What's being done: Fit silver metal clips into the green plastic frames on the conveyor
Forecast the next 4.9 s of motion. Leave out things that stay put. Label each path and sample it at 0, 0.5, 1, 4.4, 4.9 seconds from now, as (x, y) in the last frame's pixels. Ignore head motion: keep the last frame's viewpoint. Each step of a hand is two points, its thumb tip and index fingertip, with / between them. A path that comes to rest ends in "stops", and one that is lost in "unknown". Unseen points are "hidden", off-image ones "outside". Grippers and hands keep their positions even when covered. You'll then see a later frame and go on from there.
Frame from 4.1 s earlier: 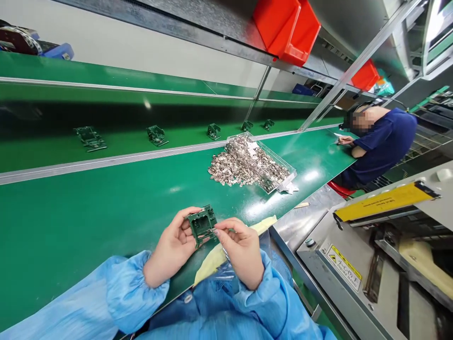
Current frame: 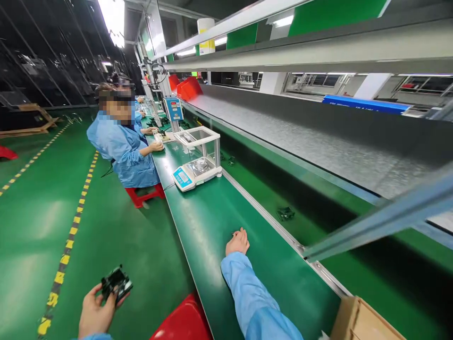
green plastic frame: (115, 283) (168, 171) (167, 152) hidden hidden
left hand: (122, 285)/(108, 283) (168, 171)/(165, 171) (170, 169)/(166, 168) unknown
right hand: (237, 234)/(234, 233) (234, 222)/(234, 223) (235, 223)/(235, 225) unknown

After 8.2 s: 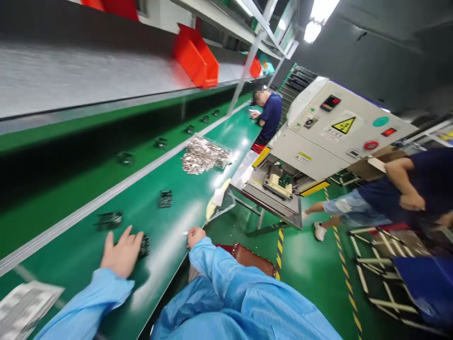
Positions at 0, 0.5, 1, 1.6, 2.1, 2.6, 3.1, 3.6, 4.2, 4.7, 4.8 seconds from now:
green plastic frame: (142, 246) (197, 209) (204, 195) (222, 183) (215, 184) (212, 187) (190, 196) (207, 193) (219, 188) stops
sheet of small white stickers: hidden (220, 192) (220, 192) (220, 192) (220, 192) (220, 192) (220, 192) (217, 199) (218, 204) stops
small silver metal clip: (185, 233) (200, 211) (216, 186) (226, 186) (220, 186) (217, 190) hidden hidden hidden hidden hidden
left hand: (130, 253)/(140, 236) (204, 214)/(190, 199) (210, 198)/(197, 192) (230, 184)/(216, 178) (219, 181)/(208, 182) (217, 181)/(206, 184) (195, 195)/(179, 200) (212, 192)/(197, 195) (224, 188)/(214, 189) stops
right hand: (188, 228)/(190, 233) (204, 198)/(203, 206) (218, 185)/(216, 190) (227, 186)/(227, 188) (220, 185)/(220, 187) (215, 189)/(218, 191) (225, 188)/(226, 191) (223, 193)/(223, 195) (222, 195)/(222, 199) stops

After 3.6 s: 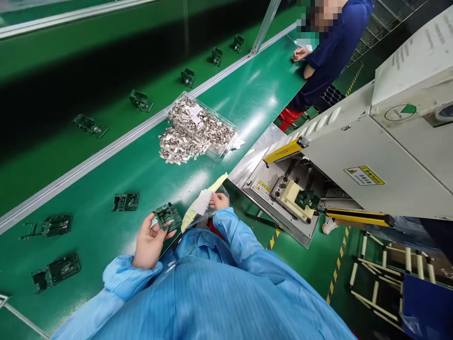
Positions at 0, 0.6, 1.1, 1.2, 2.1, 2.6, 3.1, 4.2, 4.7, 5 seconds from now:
green plastic frame: (168, 217) (199, 196) (201, 191) (200, 192) (186, 192) (180, 193) (194, 183) (214, 187) stops
sheet of small white stickers: (202, 201) (200, 210) (198, 210) (198, 210) (206, 202) (210, 197) (199, 202) (203, 207) (203, 205) (202, 204)
left hand: (170, 224)/(156, 214) (204, 202)/(195, 193) (206, 197)/(195, 190) (206, 197)/(195, 190) (191, 196)/(184, 194) (185, 197)/(179, 194) (198, 189)/(190, 184) (215, 191)/(210, 181) stops
right hand: (212, 193)/(211, 196) (209, 198)/(208, 203) (208, 198)/(207, 204) (208, 198)/(207, 204) (209, 199)/(213, 202) (211, 196)/(215, 200) (206, 197)/(203, 199) (202, 208)/(205, 211) (206, 204)/(203, 208) (205, 208)/(203, 210)

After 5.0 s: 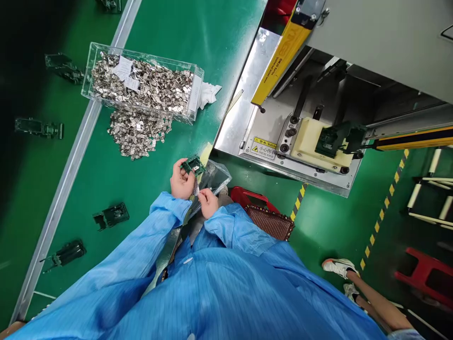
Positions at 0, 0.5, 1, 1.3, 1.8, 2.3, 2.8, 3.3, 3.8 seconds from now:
green plastic frame: (193, 167) (193, 167) (191, 166) (189, 165) (173, 178) (190, 187) (213, 188) (427, 216) (421, 145)
green plastic frame: (338, 140) (338, 140) (338, 140) (338, 140) (338, 140) (338, 140) (338, 140) (338, 140) (296, 137)
right hand: (198, 194)/(197, 196) (199, 194)/(197, 198) (209, 192)/(206, 195) (208, 182)/(212, 187) (207, 180)/(209, 185) (202, 184)/(202, 185) (219, 181)/(231, 177) (346, 207)/(381, 185) (360, 156)/(392, 133)

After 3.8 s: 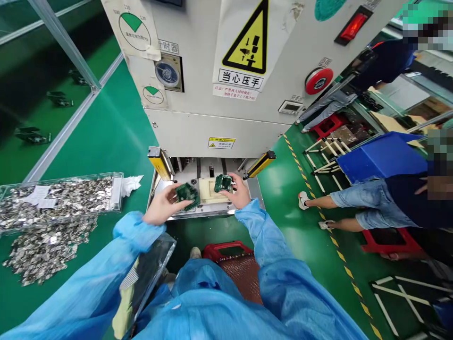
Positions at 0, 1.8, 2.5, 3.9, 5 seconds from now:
green plastic frame: (223, 183) (165, 183) stops
green plastic frame: outside outside outside outside (71, 295)
green plastic frame: (187, 195) outside outside stops
small silver metal clip: hidden hidden hidden (96, 243) (80, 292)
left hand: (191, 203)/(184, 188) outside outside outside (79, 302)/(67, 283)

